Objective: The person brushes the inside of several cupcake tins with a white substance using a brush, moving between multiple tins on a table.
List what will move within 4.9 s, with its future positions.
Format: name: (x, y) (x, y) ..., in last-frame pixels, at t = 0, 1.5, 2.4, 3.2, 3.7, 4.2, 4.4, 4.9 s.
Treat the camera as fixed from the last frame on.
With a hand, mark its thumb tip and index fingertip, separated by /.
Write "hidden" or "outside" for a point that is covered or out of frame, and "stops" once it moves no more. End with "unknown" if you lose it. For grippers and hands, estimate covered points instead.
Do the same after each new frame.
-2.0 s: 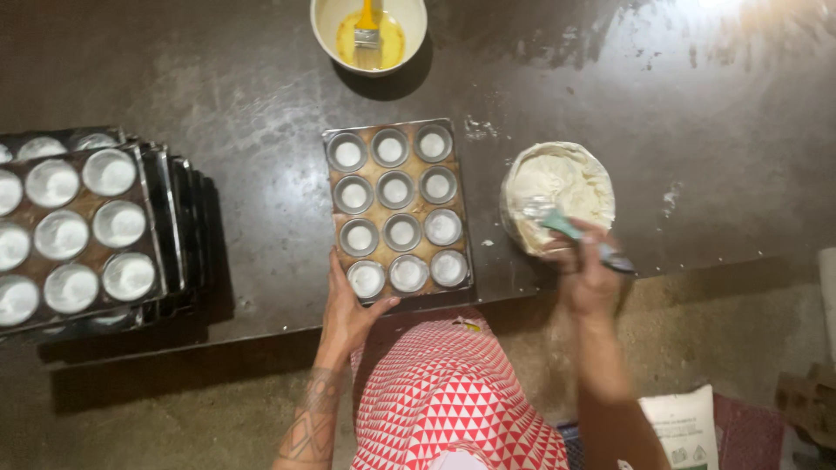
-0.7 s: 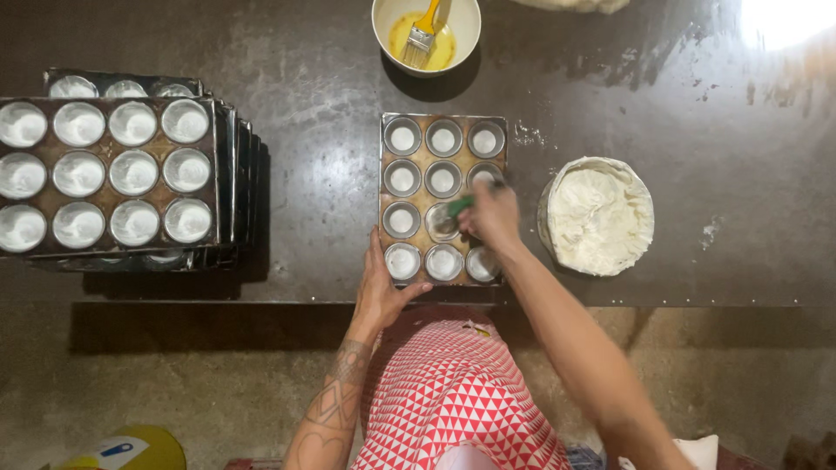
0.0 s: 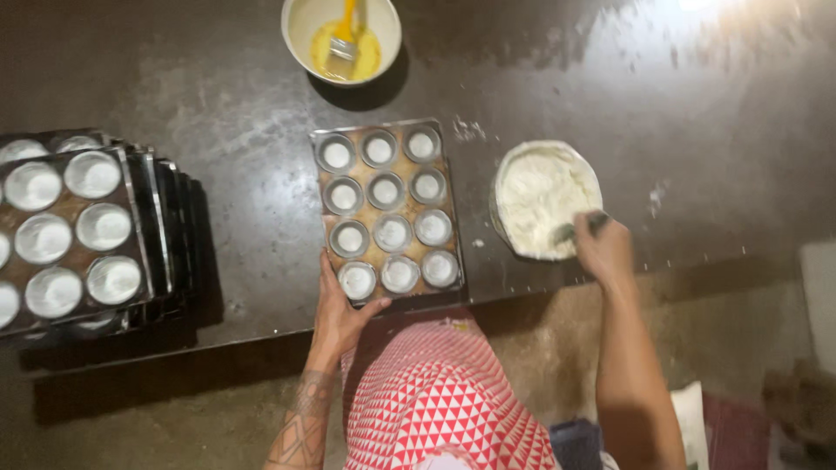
green-handled brush: (577, 228) (591, 218) (437, 160) (576, 228) (412, 207) (430, 184) (564, 214) (576, 221)
right hand: (575, 214)/(575, 223) (602, 206)/(594, 217) (429, 153)/(437, 171) (574, 217)/(574, 228) (456, 229)/(414, 215) (467, 176)/(446, 176) (597, 207)/(578, 206) (580, 217)/(577, 220)

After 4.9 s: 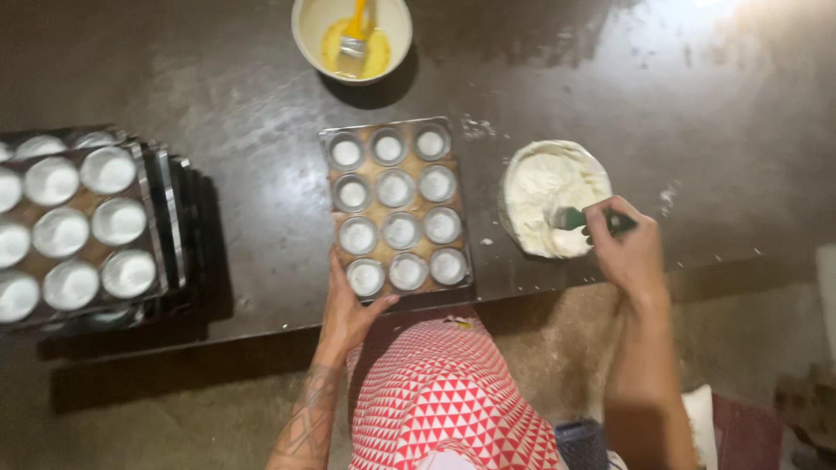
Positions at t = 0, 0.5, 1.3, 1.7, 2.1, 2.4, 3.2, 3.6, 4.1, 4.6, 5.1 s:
green-handled brush: (585, 219) (354, 198) (590, 224) (514, 181) (435, 121) (517, 162) (423, 167) (407, 129) (598, 221) (428, 190) (352, 138)
right hand: (589, 215)/(586, 218) (372, 218)/(366, 211) (598, 206)/(595, 215) (526, 208)/(518, 185) (442, 101)/(444, 121) (554, 163)/(523, 159) (468, 189)/(423, 178) (417, 103)/(407, 121) (606, 209)/(599, 214) (453, 215)/(435, 194) (344, 115)/(356, 122)

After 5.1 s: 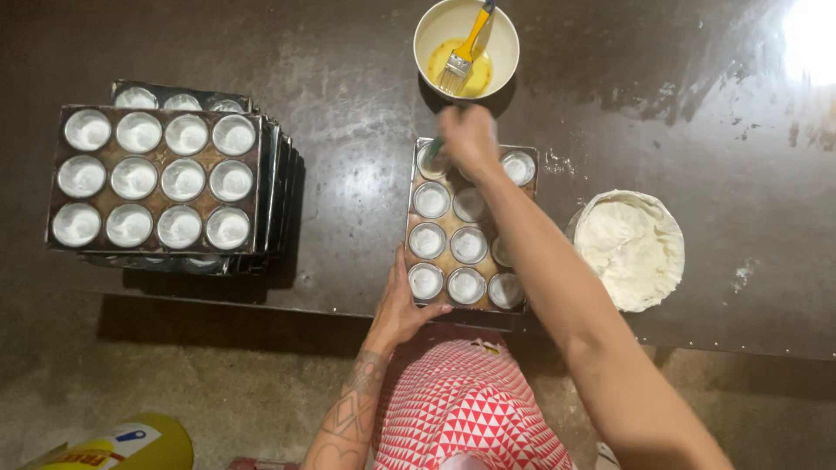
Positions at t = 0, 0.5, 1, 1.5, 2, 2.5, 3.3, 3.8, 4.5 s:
green-handled brush: (438, 144) (513, 276) (610, 269) (586, 271) (631, 309) (728, 435) outside outside outside
browned twelve-cup cupcake tin: (470, 225) (466, 226) (445, 203) (158, 156) stops
white bowl of yellow liquid: (466, 50) (466, 50) (466, 50) (466, 50) (466, 50) (453, 38) (542, 53) outside outside
yellow-handled brush: (466, 50) (466, 50) (466, 50) (466, 50) (466, 50) (459, 37) (514, 41) outside outside
left hand: (449, 311)/(395, 243) (440, 310)/(394, 275) (367, 277)/(363, 259) (54, 256)/(61, 243) (259, 236)/(261, 231) (424, 69)/(429, 66) (506, 57)/(504, 64) (814, 123)/(783, 137) outside
right hand: (436, 121)/(444, 130) (558, 277)/(532, 268) (670, 297)/(632, 277) (640, 293)/(608, 281) (683, 331)/(647, 310) outside/(738, 446) outside outside outside

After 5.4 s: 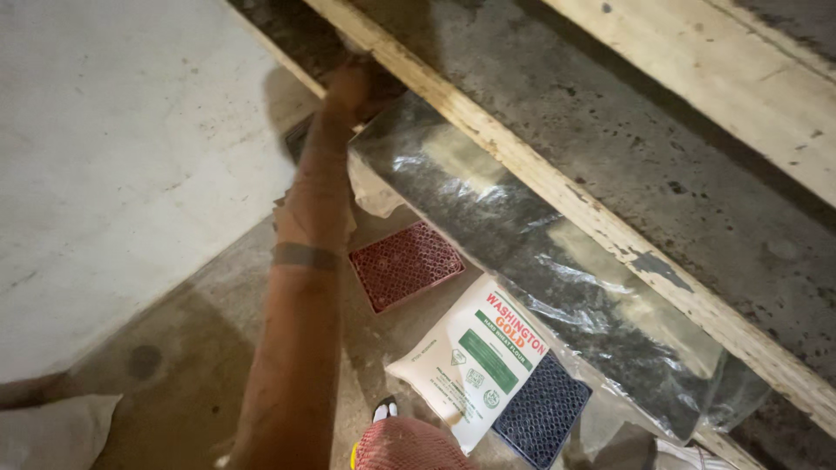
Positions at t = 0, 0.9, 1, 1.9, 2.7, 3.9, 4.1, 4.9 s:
green-handled brush: hidden (509, 365) (501, 373) outside outside outside outside outside
left hand: (387, 76)/(372, 59) outside outside outside outside outside outside outside
right hand: (608, 424)/(597, 431) (520, 358)/(507, 357) (516, 368)/(504, 363) outside outside outside outside outside

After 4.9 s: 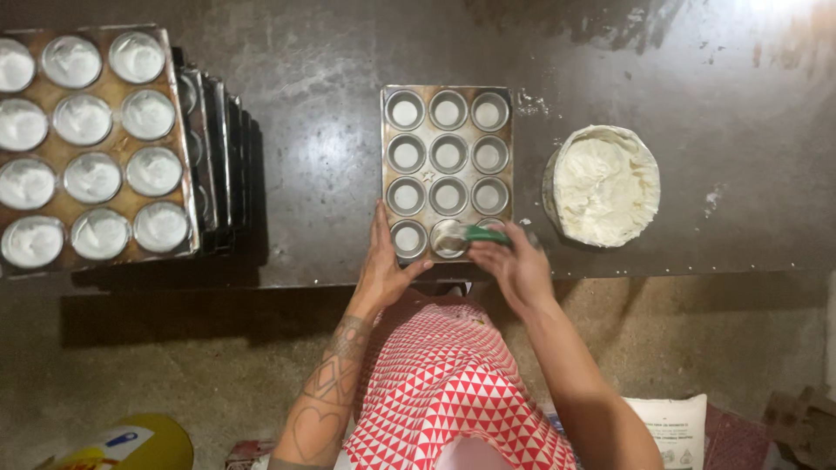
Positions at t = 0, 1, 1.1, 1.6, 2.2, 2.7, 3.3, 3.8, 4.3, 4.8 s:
green-handled brush: (483, 235) (466, 258) (438, 257) (479, 228) (636, 224) (505, 209) (645, 245) (641, 235) (468, 209) (595, 218)
right hand: (513, 221)/(489, 225) (523, 298)/(467, 266) (475, 282)/(450, 273) (514, 226)/(487, 222) (629, 209)/(625, 221) (526, 234)/(505, 221) (678, 239)/(650, 233) (660, 227)/(643, 232) (482, 241)/(468, 226) (629, 222)/(611, 213)

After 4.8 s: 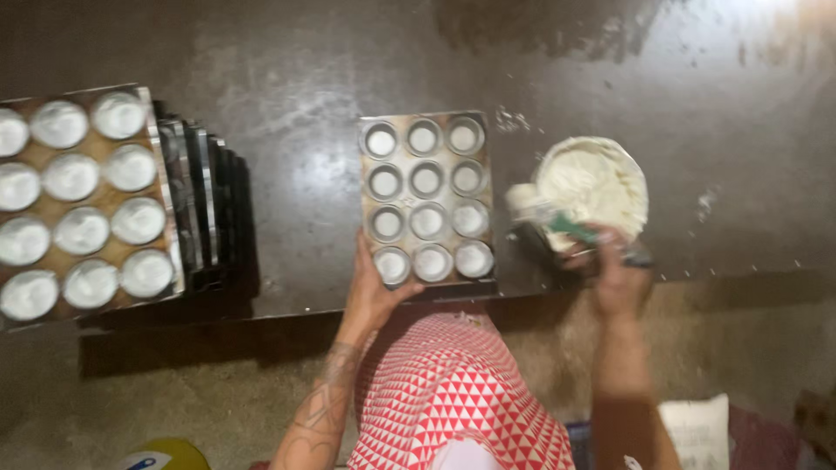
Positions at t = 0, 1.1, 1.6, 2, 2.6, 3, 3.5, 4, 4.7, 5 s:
green-handled brush: (572, 228) (377, 222) (627, 214) (614, 230) (461, 179) (583, 197) (625, 198) (450, 198) (626, 200) (619, 199)
right hand: (605, 231)/(587, 222) (381, 242)/(383, 233) (645, 207)/(624, 210) (614, 219)/(619, 223) (459, 186)/(462, 178) (619, 203)/(594, 193) (624, 191)/(622, 195) (485, 225)/(454, 211) (654, 188)/(624, 189) (625, 186)/(617, 197)

